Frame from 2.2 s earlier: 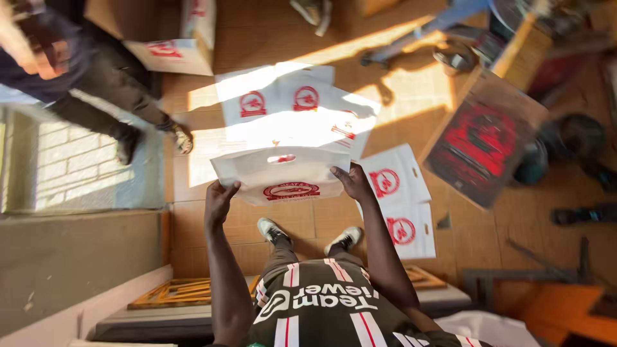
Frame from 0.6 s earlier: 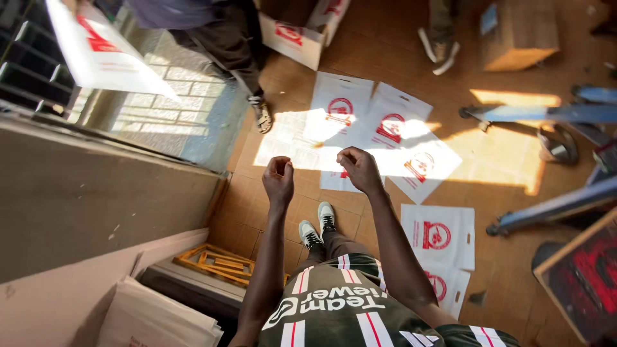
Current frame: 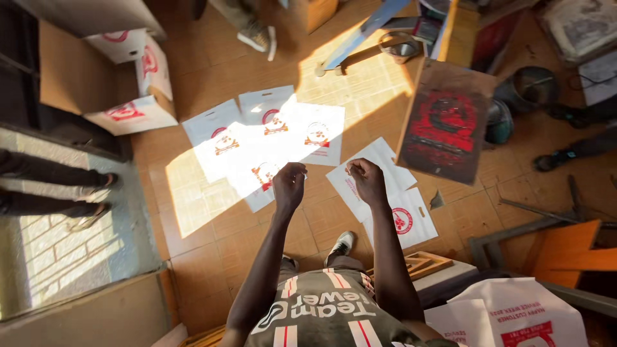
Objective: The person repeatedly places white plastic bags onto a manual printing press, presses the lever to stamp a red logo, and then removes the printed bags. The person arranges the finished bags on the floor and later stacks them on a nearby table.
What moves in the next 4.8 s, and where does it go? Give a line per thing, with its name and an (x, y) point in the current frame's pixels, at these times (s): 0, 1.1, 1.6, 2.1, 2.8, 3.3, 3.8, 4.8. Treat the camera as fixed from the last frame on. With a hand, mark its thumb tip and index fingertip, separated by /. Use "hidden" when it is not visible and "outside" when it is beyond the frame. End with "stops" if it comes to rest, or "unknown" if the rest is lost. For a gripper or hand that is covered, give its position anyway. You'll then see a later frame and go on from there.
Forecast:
left hand: (301, 174)/(306, 169) (406, 169)/(410, 157) (413, 166)/(413, 155) (415, 173)/(409, 159) (401, 162)/(399, 150) (398, 161)/(398, 149) (397, 162)/(393, 152) (414, 149)/(403, 151)
right hand: (349, 167)/(346, 168) (458, 179)/(474, 174) (477, 178)/(477, 178) (470, 173)/(478, 169) (452, 166)/(472, 159) (447, 168)/(469, 161) (450, 170)/(468, 162) (445, 176)/(469, 168)

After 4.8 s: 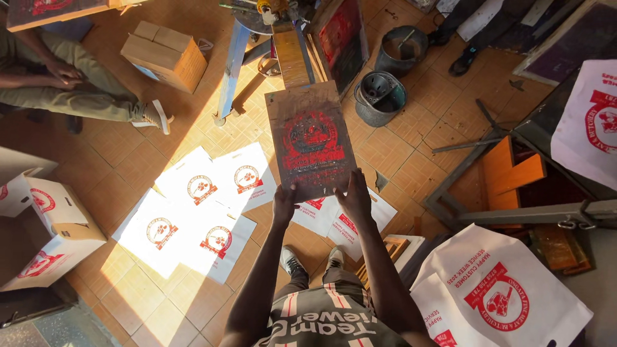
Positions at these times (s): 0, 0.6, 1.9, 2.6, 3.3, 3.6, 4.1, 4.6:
wooden platen with red ink stain: (311, 141) (310, 140) (312, 140) (308, 143) (305, 142) (268, 146) stops
left hand: (295, 181)/(292, 184) (298, 184)/(278, 175) (301, 191)/(278, 180) (292, 173)/(277, 169) (310, 199)/(311, 193) (327, 198)/(327, 194) (313, 204)/(315, 201) (312, 208)/(315, 204)
right hand: (334, 191)/(351, 173) (331, 180)/(352, 164) (333, 182)/(357, 169) (331, 187)/(354, 174) (330, 195)/(342, 176) (326, 197)/(329, 192) (317, 207)/(315, 206) (316, 211)/(314, 208)

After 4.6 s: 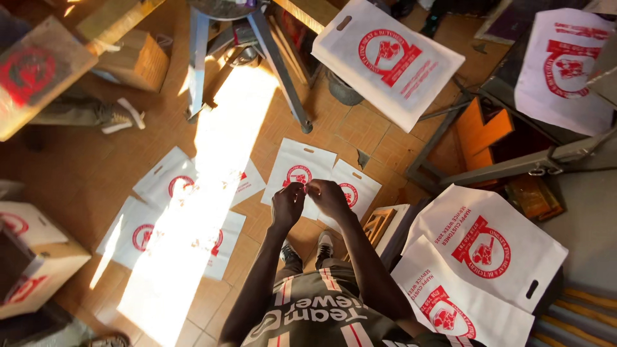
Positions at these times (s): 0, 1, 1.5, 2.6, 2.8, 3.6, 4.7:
white bag with red logo: (388, 60) (291, 124) (294, 157) (305, 185) (308, 189) (279, 224) outside
left hand: (302, 190)/(304, 186) (266, 190)/(271, 205) (254, 206)/(256, 212) (266, 189)/(257, 184) (265, 188)/(262, 187) (251, 250)/(245, 251) outside
right hand: (306, 192)/(303, 190) (349, 151)/(351, 166) (349, 167)/(351, 173) (344, 163)/(344, 161) (345, 162)/(347, 164) (325, 221)/(323, 212) outside

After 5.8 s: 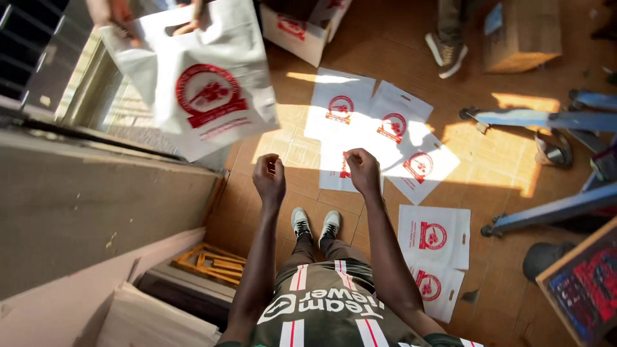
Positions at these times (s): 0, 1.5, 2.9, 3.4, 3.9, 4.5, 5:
wooden platen with red and blue stains: (583, 294) outside outside outside hidden hidden hidden
left hand: (278, 161)/(276, 157) (562, 314)/(571, 307) (565, 319)/(571, 320) (565, 327)/(572, 326) (556, 310)/(542, 286) (539, 265)/(526, 251) (528, 275)/(517, 260)
right hand: (347, 157)/(345, 157) (564, 342)/(565, 341) (568, 320)/(568, 317) outside outside outside outside

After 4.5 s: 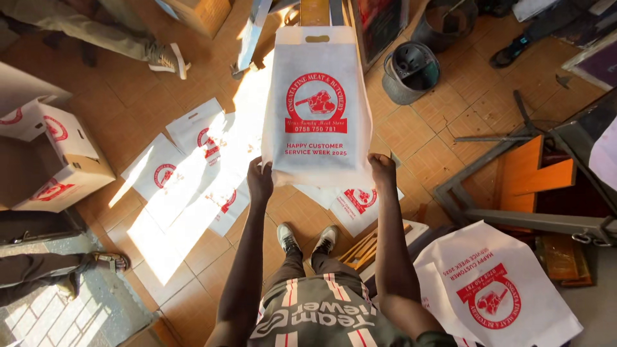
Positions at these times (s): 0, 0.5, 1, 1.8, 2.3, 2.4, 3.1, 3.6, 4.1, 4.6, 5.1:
white bag with red logo: (317, 108) (305, 132) (306, 141) (308, 184) (303, 198) (303, 199) (318, 201) (315, 214) (236, 235) (156, 268) (134, 290)
left hand: (269, 161)/(263, 158) (254, 185)/(250, 178) (265, 171)/(256, 165) (261, 187)/(262, 182) (266, 172)/(264, 175) (265, 171)/(263, 172) (268, 199)/(264, 193) (257, 209)/(256, 207) (194, 237)/(200, 238) (157, 300)/(154, 310) (134, 305)/(134, 307)
right hand: (368, 155)/(368, 160) (370, 182)/(374, 175) (354, 171)/(355, 167) (360, 193)/(361, 186) (365, 185)/(366, 184) (368, 182)/(368, 182) (359, 208)/(366, 200) (369, 212)/(371, 204) (294, 220)/(308, 225) (209, 241)/(215, 233) (171, 251)/(176, 248)

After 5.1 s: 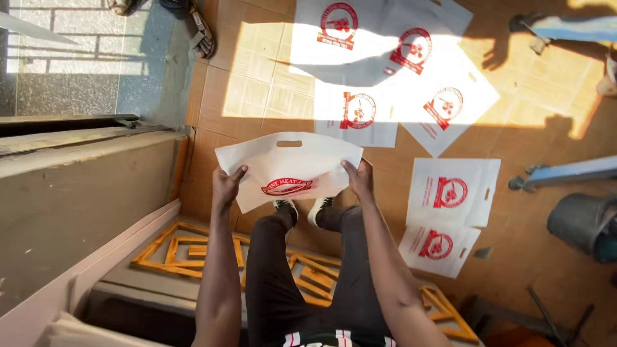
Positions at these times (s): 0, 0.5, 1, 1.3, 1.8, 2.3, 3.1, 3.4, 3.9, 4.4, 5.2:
white bag with red logo: (287, 170) (266, 111) (261, 92) (262, 93) stops
left hand: (251, 166)/(245, 164) (233, 101)/(224, 98) (245, 123)/(228, 100) (251, 130)/(231, 107) (248, 132)/(232, 109) (255, 130)/(238, 105) (284, 152)/(284, 139) (329, 216)/(335, 209) (454, 344)/(460, 341) outside/(550, 345) outside/(596, 321)
right hand: (341, 161)/(343, 161) (307, 91)/(317, 87) (283, 104)/(290, 88) (288, 110)/(291, 92) (291, 104)/(292, 86) (289, 110)/(293, 90) (287, 151)/(289, 144) (330, 218)/(329, 213) (437, 317)/(437, 311) outside outside

